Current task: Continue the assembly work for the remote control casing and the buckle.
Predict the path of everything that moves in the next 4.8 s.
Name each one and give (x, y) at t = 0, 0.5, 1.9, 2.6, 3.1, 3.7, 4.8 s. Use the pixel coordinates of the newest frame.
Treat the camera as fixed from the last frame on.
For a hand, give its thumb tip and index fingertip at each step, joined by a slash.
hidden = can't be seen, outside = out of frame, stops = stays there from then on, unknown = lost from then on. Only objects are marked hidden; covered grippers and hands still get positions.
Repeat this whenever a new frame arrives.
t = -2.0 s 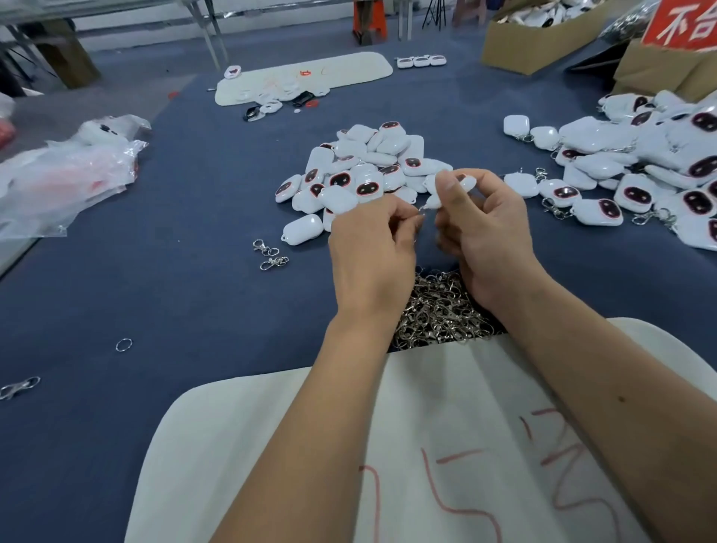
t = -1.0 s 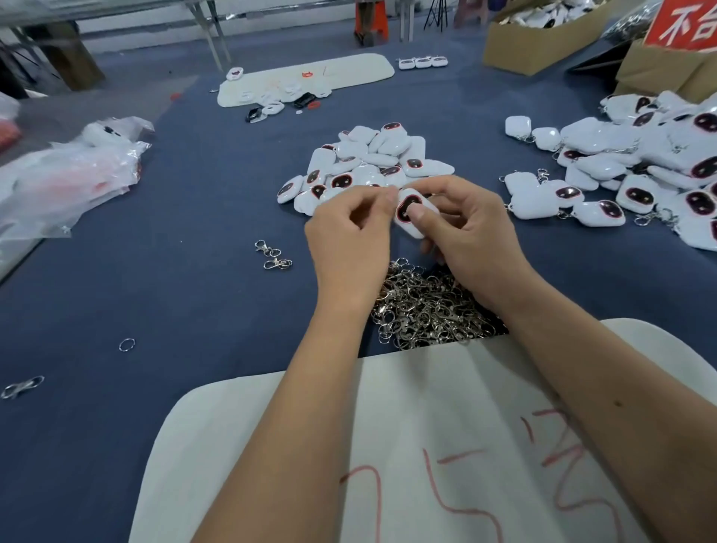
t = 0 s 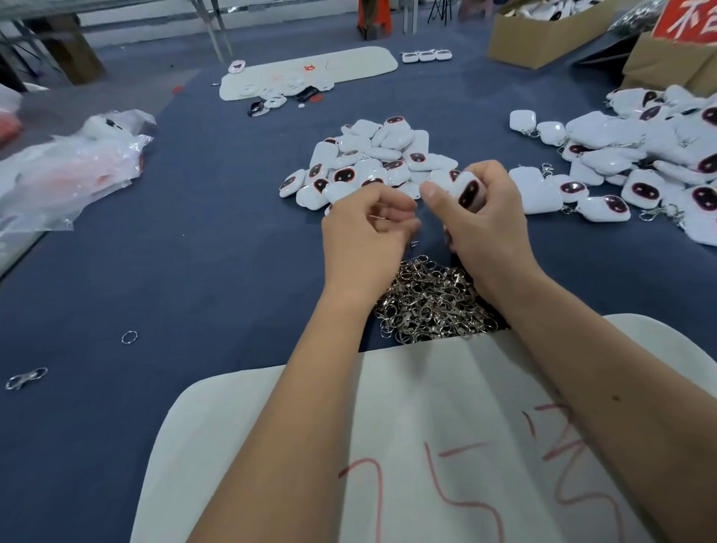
white remote casing: (467, 193) (445, 222) (459, 207) (453, 209) (457, 215) (463, 207) (459, 207)
metal keyring buckle: (381, 218) hidden (420, 209) (414, 213) (415, 219) (418, 213) (416, 213)
left hand: (404, 229)/(411, 212) (401, 203)/(389, 189) (407, 205)/(418, 206) (397, 205)/(404, 211) (398, 210)/(405, 220) (402, 208)/(407, 216) (399, 203)/(405, 213)
right hand: (431, 179)/(454, 190) (411, 200)/(401, 222) (423, 193)/(424, 203) (423, 202)/(417, 210) (426, 192)/(424, 209) (425, 204)/(422, 211) (421, 203)/(416, 212)

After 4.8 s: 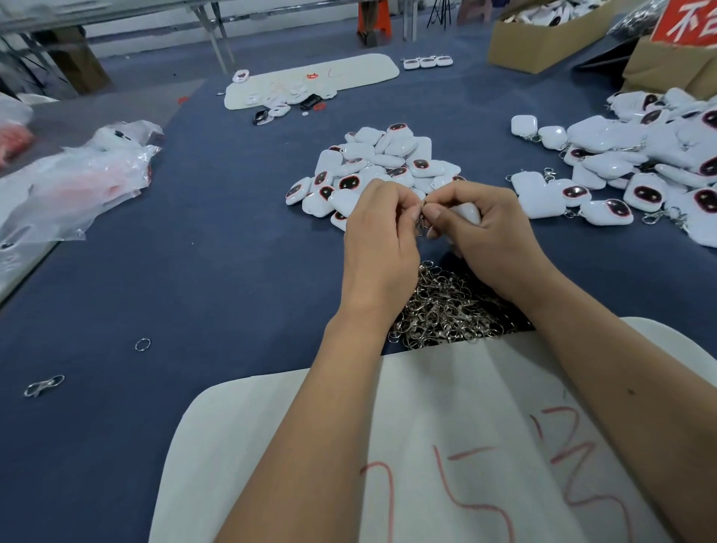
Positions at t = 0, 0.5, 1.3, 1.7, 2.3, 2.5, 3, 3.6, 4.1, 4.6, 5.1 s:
white remote casing: (464, 214) (460, 222) (471, 214) (453, 221) (466, 200) (456, 210) (456, 212) (457, 211) (451, 205) (444, 204) (446, 192)
metal keyring buckle: (422, 222) (426, 213) (425, 217) (423, 214) (431, 240) (439, 242) (437, 239) (436, 231) (430, 225) (419, 240) (420, 202)
left hand: (404, 210)/(410, 220) (408, 209)/(413, 219) (404, 207)/(414, 219) (400, 206)/(410, 216) (406, 227)/(418, 233) (413, 232)/(426, 239) (412, 237)/(424, 240) (421, 222)/(429, 229) (420, 218)/(424, 214) (400, 233)/(411, 235) (417, 210)/(411, 204)
right hand: (426, 210)/(421, 219) (432, 203)/(426, 220) (439, 198)/(429, 211) (431, 195)/(425, 206) (463, 187)/(449, 184) (457, 200)/(443, 202) (457, 205)/(444, 208) (464, 203)/(458, 204) (447, 194)/(444, 197) (426, 201)/(430, 208) (440, 185)/(436, 188)

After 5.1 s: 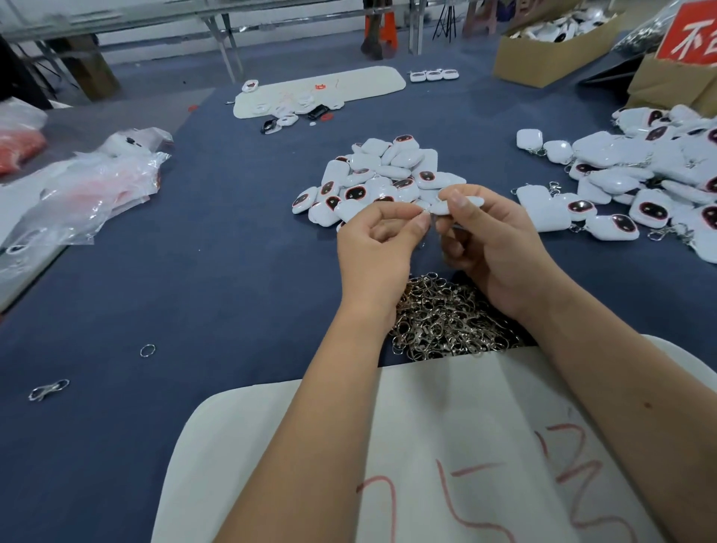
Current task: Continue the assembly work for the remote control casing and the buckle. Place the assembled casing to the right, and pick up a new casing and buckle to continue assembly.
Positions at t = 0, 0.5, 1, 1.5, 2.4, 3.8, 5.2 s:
metal keyring buckle: (427, 214) (433, 241) (432, 216) (423, 214) (425, 215) (414, 228) hidden
left hand: (424, 221)/(419, 216) (421, 244)/(422, 247) (426, 223)/(427, 226) (414, 222)/(414, 216) (421, 225)/(418, 215) (414, 230)/(419, 225) (418, 255)/(398, 264)
right hand: (448, 197)/(443, 201) (436, 215)/(442, 218) (458, 198)/(445, 190) (445, 205)/(437, 200) (451, 195)/(447, 200) (445, 199)/(445, 206) (462, 231)/(451, 207)

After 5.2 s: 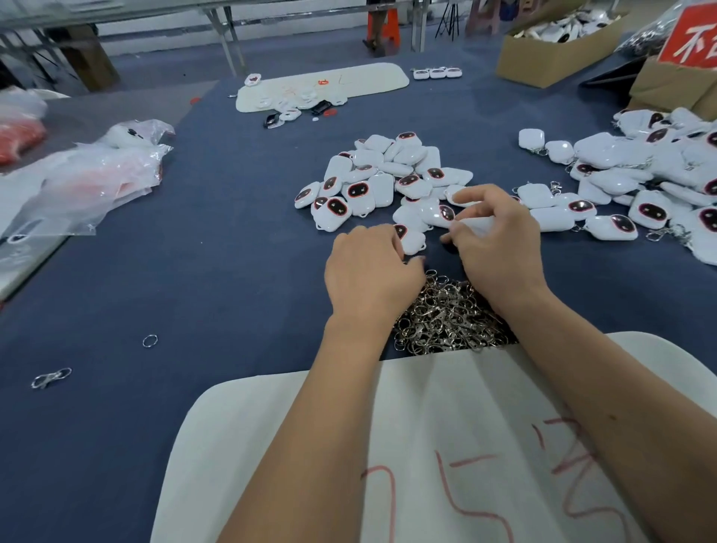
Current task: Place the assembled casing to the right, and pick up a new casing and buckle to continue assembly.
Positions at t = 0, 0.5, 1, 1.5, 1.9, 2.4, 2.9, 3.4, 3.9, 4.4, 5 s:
white remote casing: (475, 227) (453, 241) (464, 239) (460, 243) (474, 227) (453, 246) (455, 244) (455, 240) (447, 252) (463, 233) (463, 243)
metal keyring buckle: hidden (407, 230) (433, 214) (435, 211) (426, 223) (419, 234) (431, 228) (427, 231) (427, 221) (429, 235) (432, 222)
left hand: (419, 252)/(400, 260) (398, 206)/(397, 233) (431, 235)/(420, 227) (433, 231)/(424, 231) (421, 225)/(420, 229) (410, 212)/(419, 229) (418, 220)/(428, 226) (420, 222)/(427, 225) (418, 227)/(420, 230) stops
right hand: (464, 228)/(453, 204) (410, 234)/(407, 227) (428, 220)/(434, 224) (434, 212)/(438, 224) (444, 209)/(450, 209) (428, 221)/(428, 233) (432, 216)/(429, 225) (435, 216)/(427, 225) (429, 222)/(420, 232) (439, 221)/(430, 229) (435, 222)/(432, 231)

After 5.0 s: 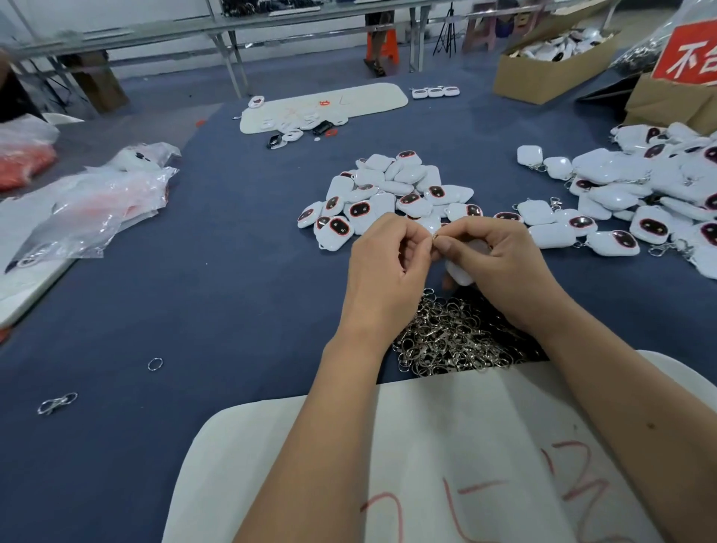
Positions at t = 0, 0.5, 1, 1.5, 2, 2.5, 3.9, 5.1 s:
white remote casing: (465, 262) (472, 247) (470, 249) (468, 251) (466, 253) (466, 251) (472, 237) (473, 241)
left hand: (421, 244)/(425, 252) (415, 240)/(421, 249) (421, 240)/(429, 244) (422, 238)/(431, 239) (419, 238)/(427, 243) (409, 233)/(420, 239) (418, 240)/(428, 250) (412, 237)/(424, 245)
right hand: (436, 241)/(434, 251) (441, 238)/(437, 245) (448, 228)/(442, 236) (445, 228)/(441, 238) (445, 230)/(439, 240) (443, 232)/(438, 241) (450, 232)/(450, 237) (444, 231)/(444, 228)

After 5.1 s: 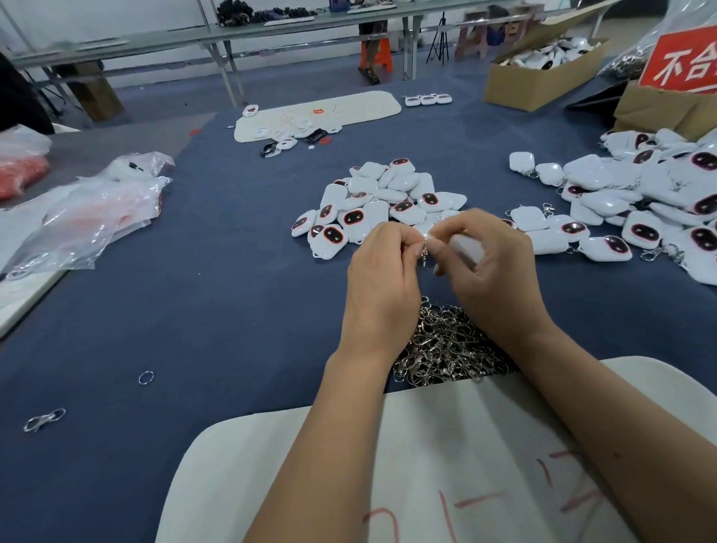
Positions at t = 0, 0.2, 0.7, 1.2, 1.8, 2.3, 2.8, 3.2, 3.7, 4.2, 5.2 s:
white remote casing: (466, 249) (476, 233) (467, 235) (463, 242) (467, 238) (468, 242) (469, 242) (448, 235) (441, 235) (448, 236) (447, 237)
metal keyring buckle: (425, 255) (424, 260) (439, 271) (430, 270) (437, 273) (437, 277) (440, 254) (426, 255) (413, 260) (420, 266) (427, 261)
left hand: (405, 245)/(417, 254) (406, 248)/(417, 258) (417, 264)/(430, 275) (410, 257)/(419, 268) (415, 268)/(430, 273) (412, 278)/(430, 276) (432, 256)/(439, 254) (411, 239)/(420, 239) (402, 248)/(412, 241) (411, 261)/(422, 254) (417, 267)/(423, 265)
right hand: (437, 239)/(437, 236) (463, 230)/(477, 211) (452, 222)/(450, 221) (444, 235)/(443, 228) (451, 228)/(449, 223) (447, 238)/(449, 240) (456, 227)/(457, 232) (446, 232)/(435, 222) (439, 229)/(432, 229) (436, 228)/(437, 242) (430, 233)/(436, 245)

